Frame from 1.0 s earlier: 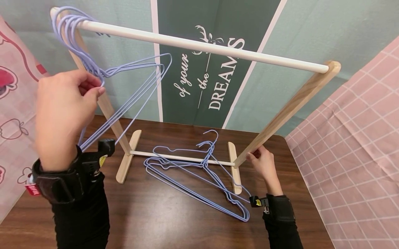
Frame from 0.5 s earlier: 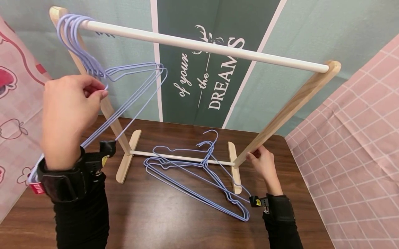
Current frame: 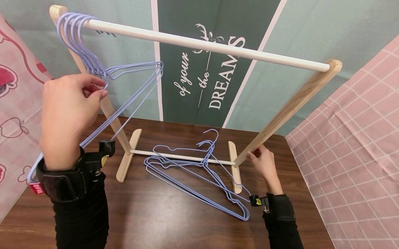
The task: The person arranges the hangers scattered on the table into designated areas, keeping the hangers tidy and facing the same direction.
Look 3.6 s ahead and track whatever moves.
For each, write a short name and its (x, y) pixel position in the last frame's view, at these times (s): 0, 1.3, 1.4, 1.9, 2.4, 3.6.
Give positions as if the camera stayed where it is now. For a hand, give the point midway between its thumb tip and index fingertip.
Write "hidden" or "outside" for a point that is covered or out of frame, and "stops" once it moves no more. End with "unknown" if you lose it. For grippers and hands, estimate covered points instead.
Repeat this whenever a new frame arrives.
left hand: (103, 83) (112, 92) (114, 94) (125, 105) (139, 118) (152, 145)

